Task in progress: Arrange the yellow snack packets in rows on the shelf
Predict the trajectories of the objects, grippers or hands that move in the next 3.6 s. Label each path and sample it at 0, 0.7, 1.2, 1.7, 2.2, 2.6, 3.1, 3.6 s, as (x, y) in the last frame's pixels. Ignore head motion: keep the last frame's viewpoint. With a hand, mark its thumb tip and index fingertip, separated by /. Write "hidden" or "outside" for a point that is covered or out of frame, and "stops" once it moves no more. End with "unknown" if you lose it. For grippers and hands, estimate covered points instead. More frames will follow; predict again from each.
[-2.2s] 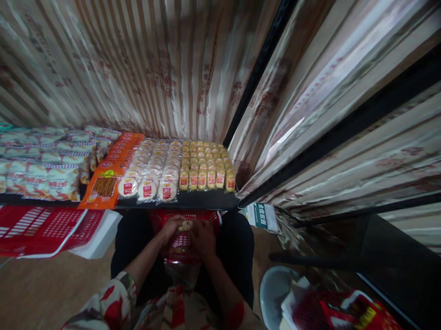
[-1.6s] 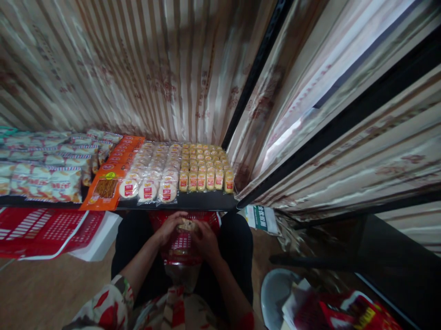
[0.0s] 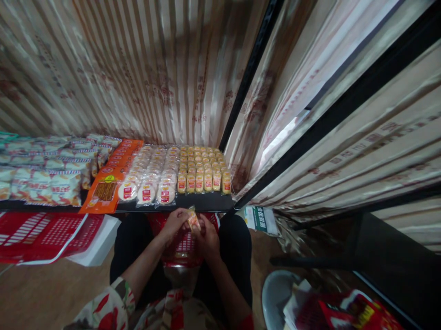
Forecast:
yellow snack packet with red label: (194, 221) (209, 207) (215, 199) (218, 191) (217, 188) stops
left hand: (193, 213)/(191, 214) (207, 203)/(204, 201) (211, 205)/(214, 199) (213, 203)/(218, 195) stops
right hand: (196, 226)/(198, 216) (208, 214)/(213, 205) (215, 204)/(220, 197) (217, 198)/(219, 196) (218, 199)/(218, 193) stops

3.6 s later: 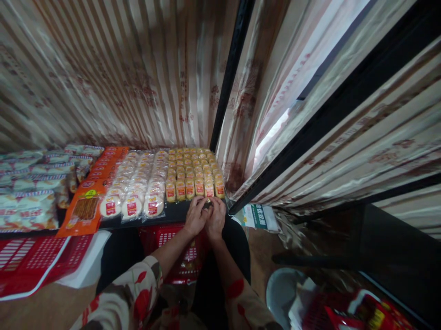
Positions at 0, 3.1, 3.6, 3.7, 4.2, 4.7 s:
left hand: (205, 210)/(209, 199) (179, 249)/(179, 248) unknown
right hand: (213, 208)/(210, 198) (182, 250)/(178, 242) (188, 247)/(187, 235) (189, 245)/(190, 233) (187, 241)/(185, 233) (191, 241)/(190, 238)

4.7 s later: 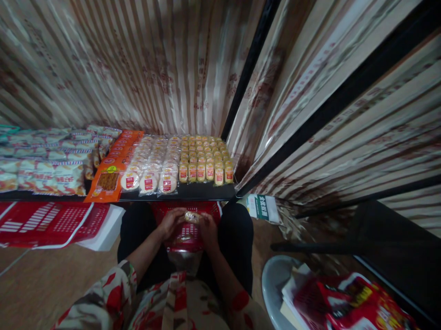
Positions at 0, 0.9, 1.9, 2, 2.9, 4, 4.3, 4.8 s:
yellow snack packet with red label: (192, 217) (193, 216) (194, 214) (194, 214) (195, 211) (204, 194) (205, 191) (208, 185)
left hand: (185, 213)/(186, 210) (188, 212)/(187, 208) (189, 212)/(189, 209) (189, 211)/(188, 209) (195, 209)/(190, 206) (206, 198)/(201, 191) (205, 195)/(201, 186) (206, 188)/(203, 179)
right hand: (201, 217)/(200, 215) (200, 220)/(202, 219) (198, 223)/(195, 217) (197, 223)/(194, 218) (199, 221)/(196, 215) (208, 203)/(207, 197) (210, 200)/(209, 192) (212, 196)/(211, 185)

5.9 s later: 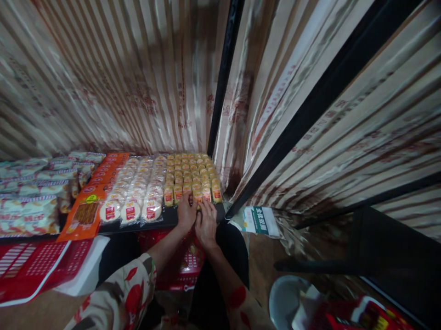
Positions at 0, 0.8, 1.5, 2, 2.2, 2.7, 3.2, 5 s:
left hand: (195, 201)/(192, 193) (186, 185)/(188, 178) (185, 160)/(184, 154) (185, 161)/(184, 156) (185, 161)/(184, 157) (190, 162)/(190, 156) (189, 162)/(189, 157) (196, 168)/(197, 162)
right hand: (201, 214)/(198, 202) (198, 191)/(199, 180) (188, 157)/(189, 152) (188, 159)/(188, 154) (188, 159)/(188, 154) (192, 159)/(196, 154) (192, 158)/(195, 154) (199, 162)/(202, 157)

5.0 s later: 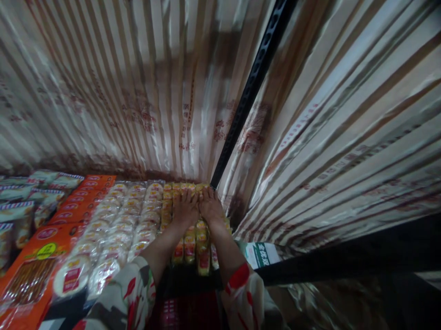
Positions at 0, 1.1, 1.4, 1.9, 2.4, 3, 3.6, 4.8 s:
left hand: (199, 205)/(198, 195) (160, 202)/(161, 190) (136, 205)/(136, 192) (133, 204)/(134, 193) (128, 199)/(127, 190) (121, 220)/(119, 206) (105, 273)/(101, 251) (113, 276)/(108, 255)
right hand: (202, 197)/(204, 189) (165, 190)/(168, 184) (137, 194)/(138, 191) (136, 196)/(138, 191) (134, 198)/(138, 191) (129, 218)/(135, 206) (119, 270)/(120, 249) (121, 267)/(126, 245)

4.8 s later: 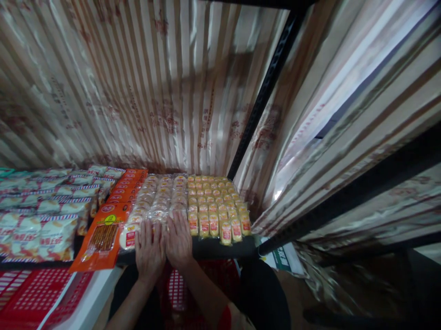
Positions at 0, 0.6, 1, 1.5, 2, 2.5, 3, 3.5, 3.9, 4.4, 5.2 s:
left hand: (161, 238)/(159, 221) (203, 206)/(200, 194) (206, 201)/(203, 193) (204, 194)/(201, 187) (211, 193)/(206, 186) (218, 195)/(215, 189) (221, 198)/(218, 191) (222, 208)/(220, 197) (230, 224)/(230, 211) stops
right hand: (167, 231)/(168, 217) (206, 198)/(207, 190) (208, 197)/(208, 189) (207, 191)/(207, 184) (216, 186)/(216, 180) (221, 188)/(222, 182) (224, 190)/(225, 185) (232, 194)/(235, 187) (240, 210)/(241, 202) (242, 217)/(243, 209) (242, 218)/(241, 210)

